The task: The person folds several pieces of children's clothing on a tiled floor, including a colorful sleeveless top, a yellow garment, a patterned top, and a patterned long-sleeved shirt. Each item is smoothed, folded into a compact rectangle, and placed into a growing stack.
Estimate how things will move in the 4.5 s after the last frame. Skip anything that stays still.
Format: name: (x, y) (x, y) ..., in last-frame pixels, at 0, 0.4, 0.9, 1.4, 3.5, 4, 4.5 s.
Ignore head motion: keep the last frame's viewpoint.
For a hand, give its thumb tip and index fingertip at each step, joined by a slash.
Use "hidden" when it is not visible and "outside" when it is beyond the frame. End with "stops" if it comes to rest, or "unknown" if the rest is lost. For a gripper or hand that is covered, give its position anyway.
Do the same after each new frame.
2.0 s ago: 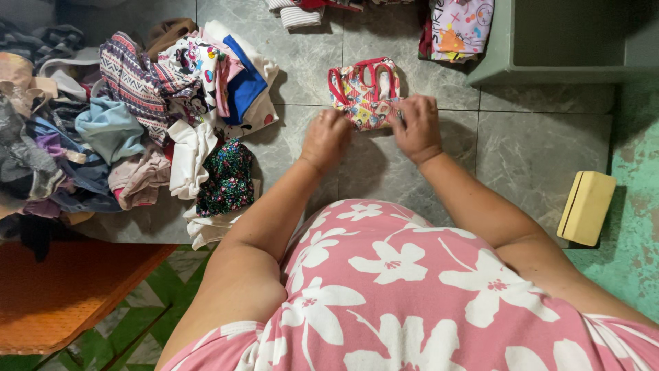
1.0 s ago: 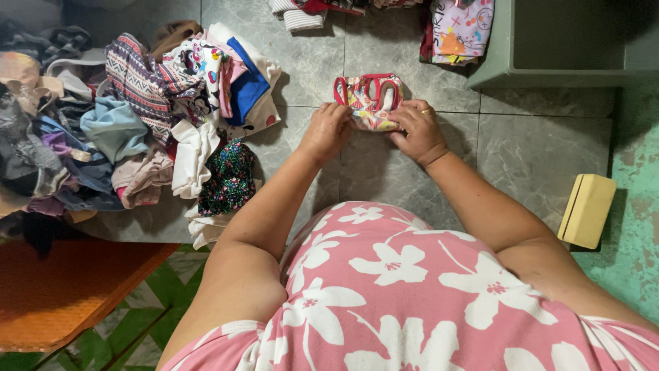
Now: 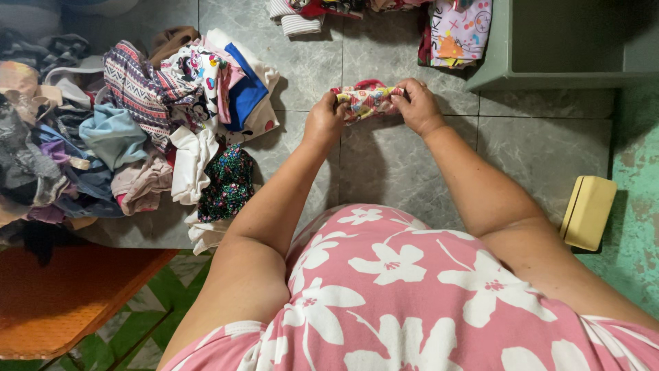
colorful sleeveless top with red trim: (369, 101) (368, 102) (367, 110) (362, 113) hidden hidden hidden
left hand: (346, 105)/(339, 104) (346, 99)/(338, 101) (345, 103)/(342, 93) (357, 121)/(335, 106) (369, 156)/(354, 115) (366, 156)/(355, 117) (240, 86)/(242, 80)
right hand: (394, 97)/(398, 89) (392, 96)/(400, 88) (374, 107)/(381, 94) (374, 117)/(386, 113) unknown

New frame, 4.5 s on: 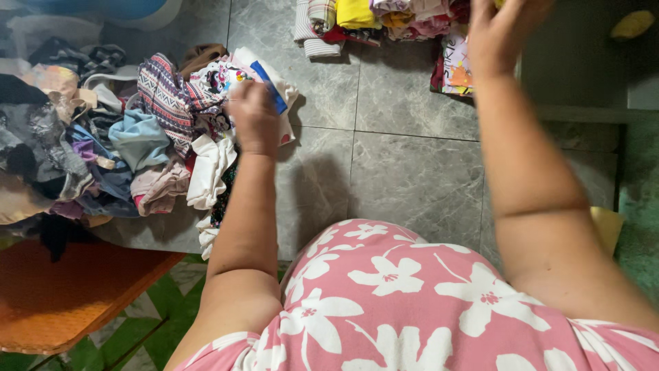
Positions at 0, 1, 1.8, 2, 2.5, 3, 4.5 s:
pink, black and white patterned leggings: (169, 99) (178, 58) (332, 105) (343, 105) (347, 113) (380, 114) (382, 114)
left hand: (265, 94)/(267, 88) (172, 90)/(166, 70) (320, 72)/(324, 74) (332, 67)/(334, 82) (353, 73)/(354, 79) (309, 73)/(310, 70) (332, 93)/(331, 69)
right hand: (481, 2)/outside (405, 130)/(412, 111) (401, 128)/(409, 107) (379, 120)/(389, 90) (372, 114)/(382, 107) (434, 84)/(430, 85) (436, 87)/(435, 72)

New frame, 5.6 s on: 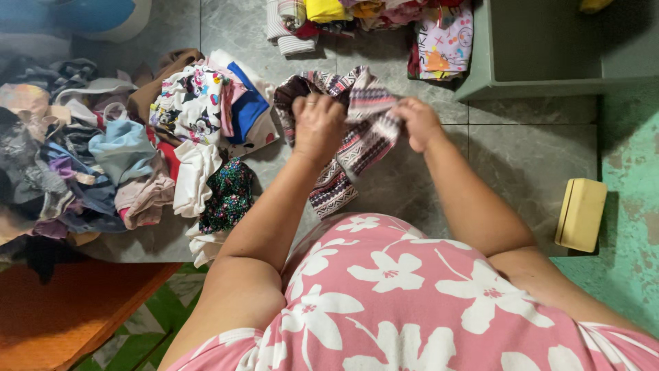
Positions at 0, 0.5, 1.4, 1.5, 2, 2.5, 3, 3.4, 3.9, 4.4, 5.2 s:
pink, black and white patterned leggings: (350, 129) (365, 129) (360, 114) (360, 115) (364, 111) (367, 91) (340, 111) (372, 115) (385, 89) (342, 119) (354, 101)
left hand: (341, 118)/(341, 109) (367, 113)/(377, 94) (344, 61)/(344, 63) (346, 52)/(346, 63) (335, 55)/(337, 59) (317, 16)/(331, 29) (419, 141)/(427, 114) (333, 113)/(334, 88) (331, 109)/(338, 99) (318, 84)/(310, 93) (304, 89)/(299, 79)
right hand: (394, 106)/(394, 103) (412, 83)/(394, 91) (433, 116)/(422, 94) (428, 111)/(418, 96) (434, 102)/(432, 96) (463, 63)/(468, 54) (415, 81)/(409, 62) (451, 77)/(442, 48) (531, 42)/(528, 37) (462, 106)/(458, 97) (424, 135)/(448, 101)

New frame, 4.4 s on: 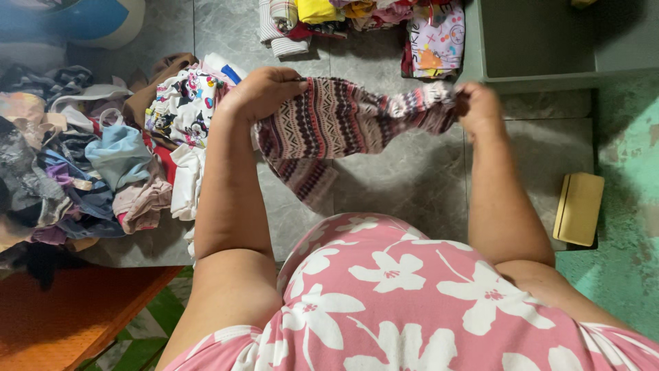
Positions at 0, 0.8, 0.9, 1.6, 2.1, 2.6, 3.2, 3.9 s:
pink, black and white patterned leggings: (335, 121) (347, 102) (343, 101) (352, 111) (342, 114) (351, 118) (372, 115) (359, 119)
left hand: (309, 86)/(301, 95) (295, 92)/(290, 82) (283, 108)/(272, 88) (265, 128)/(264, 121) (266, 88)/(262, 61) (272, 100)/(287, 88) (315, 101)/(326, 98) (306, 129)/(308, 100)
right hand: (454, 104)/(449, 95) (417, 134)/(440, 100) (421, 120)/(448, 100) (452, 131)/(456, 122) (417, 116)/(417, 98) (440, 89)/(449, 63) (347, 150)/(330, 128) (410, 126)/(433, 96)

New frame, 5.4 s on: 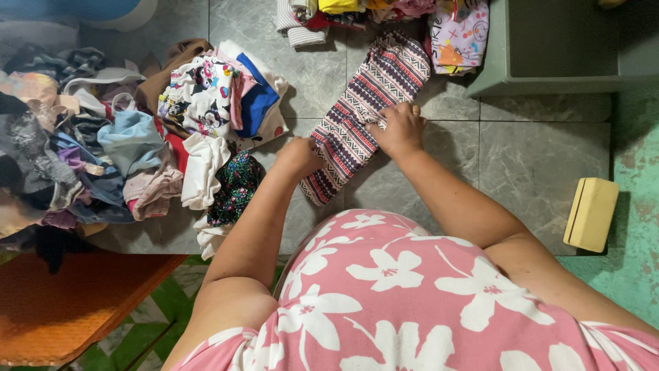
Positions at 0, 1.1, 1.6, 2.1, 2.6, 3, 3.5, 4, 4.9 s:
pink, black and white patterned leggings: (362, 113) (365, 110) (365, 114) (368, 116) (370, 125) (369, 119) (373, 112) stops
left hand: (323, 167)/(314, 150) (324, 153)/(316, 132) (324, 153)/(313, 141) (336, 174)/(330, 139) (340, 192)/(351, 170) (339, 193)/(348, 170) (343, 182)/(353, 172) (349, 158)/(347, 150) (349, 166)/(354, 158)
right hand: (370, 129)/(382, 116) (417, 53)/(419, 44) (407, 64)/(420, 44) (402, 96)/(410, 70) (376, 89)/(368, 73) (361, 135)/(361, 113) (376, 189)/(366, 172) (381, 159)/(385, 147) (380, 177)/(379, 156)

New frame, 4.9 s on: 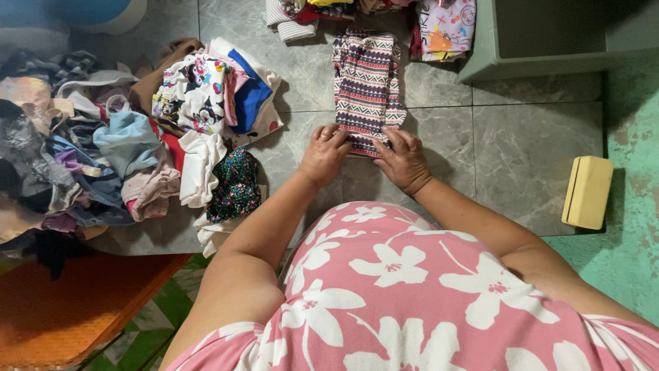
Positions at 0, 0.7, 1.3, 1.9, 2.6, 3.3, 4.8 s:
pink, black and white patterned leggings: (368, 95) (368, 94) (367, 98) (366, 95) (367, 86) (365, 84) (364, 80)
left hand: (346, 153)/(350, 144) (345, 156)/(348, 142) (351, 153)/(351, 135) (348, 155)/(350, 144) (342, 133)/(341, 125) (343, 111)/(337, 113) (347, 139)/(358, 114)
right hand: (377, 162)/(374, 141) (391, 134)/(393, 126) (381, 136)/(394, 120) (374, 163)/(380, 143) (389, 133)/(388, 123) (389, 105)/(398, 103) (385, 112)/(394, 94)

